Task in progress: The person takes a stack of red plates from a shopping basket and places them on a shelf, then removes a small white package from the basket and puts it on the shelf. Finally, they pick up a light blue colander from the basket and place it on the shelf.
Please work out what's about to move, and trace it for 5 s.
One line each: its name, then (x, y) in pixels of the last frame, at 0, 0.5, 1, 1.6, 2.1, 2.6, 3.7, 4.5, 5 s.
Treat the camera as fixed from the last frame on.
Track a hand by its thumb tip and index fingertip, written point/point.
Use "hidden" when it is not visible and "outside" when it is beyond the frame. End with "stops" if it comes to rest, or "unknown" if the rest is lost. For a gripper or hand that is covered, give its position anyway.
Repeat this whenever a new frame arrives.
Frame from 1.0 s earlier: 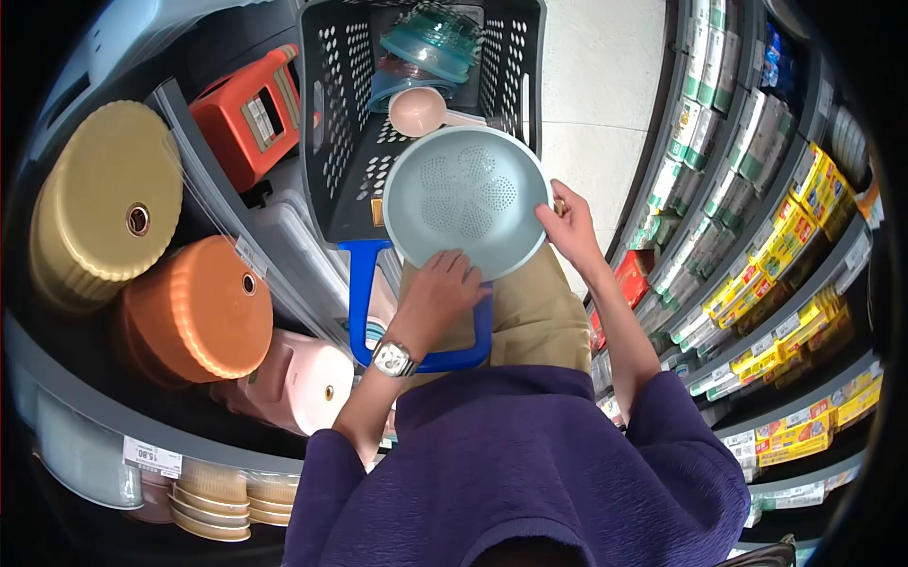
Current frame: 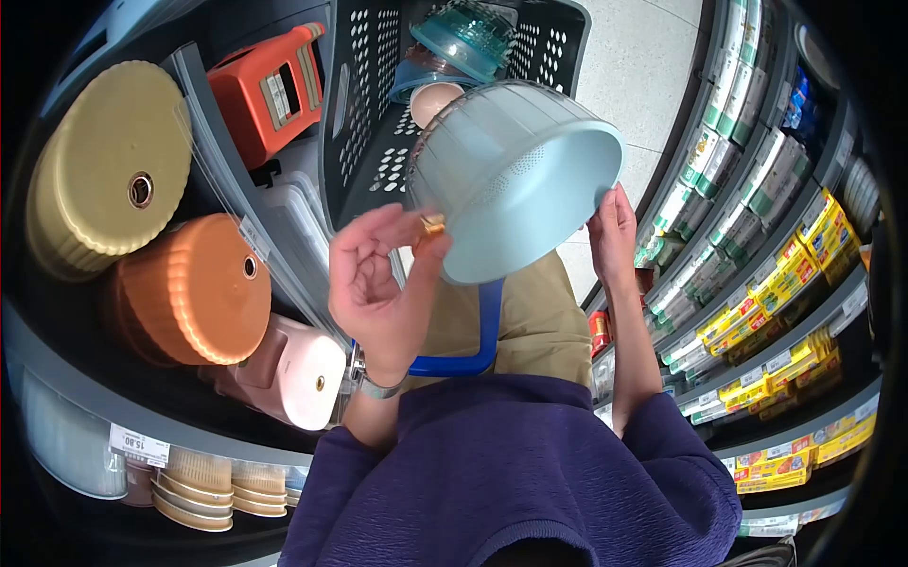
light blue colander: (514, 184) (492, 199) (524, 289) (560, 447) hidden hidden (74, 493) (74, 452) (73, 463)
left hand: (440, 242)/(388, 201) (391, 211)/(386, 196) (338, 349)/(351, 327) (374, 534)/(387, 499) outside outside (128, 506)/(122, 503) (122, 503)/(114, 483) (126, 539)/(113, 512)
right hand: (608, 192)/(589, 179) (594, 177)/(601, 206) (693, 287)/(679, 321) (754, 503)/(733, 490) unknown

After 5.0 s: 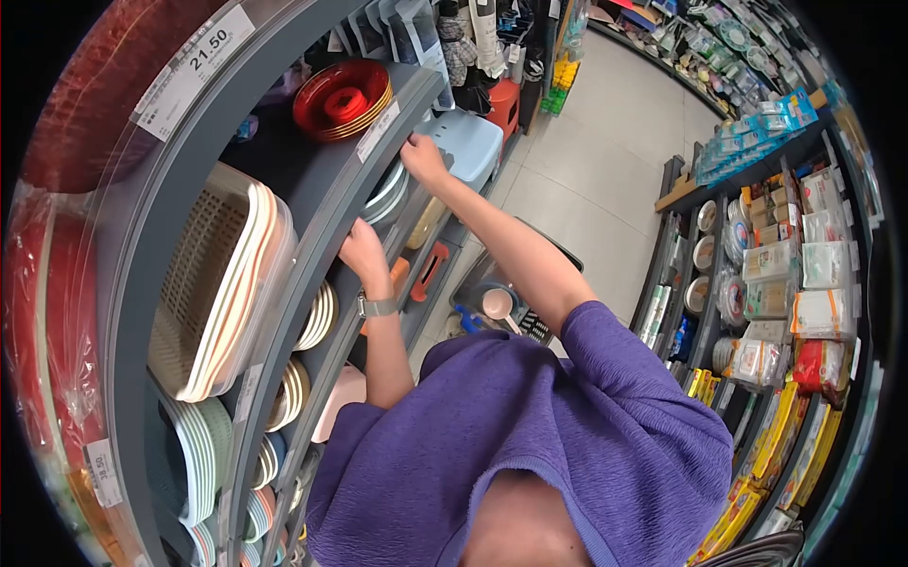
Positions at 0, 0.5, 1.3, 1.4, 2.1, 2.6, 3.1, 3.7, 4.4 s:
left hand: (348, 208)/(338, 205) (367, 221)/(357, 215) (341, 214)/(337, 211) (337, 217)/(331, 213) (339, 215)/(328, 214) (333, 217)/(326, 214) (360, 240)/(328, 235) (499, 336)/(496, 320) (492, 357)/(489, 340)
right hand: (398, 136)/(400, 139) (389, 128)/(389, 126) (400, 138)/(391, 139) (396, 140)/(386, 136) (386, 148)/(385, 135) (390, 163)/(397, 131) (452, 180)/(458, 162) (523, 355)/(523, 348) (515, 369)/(515, 361)

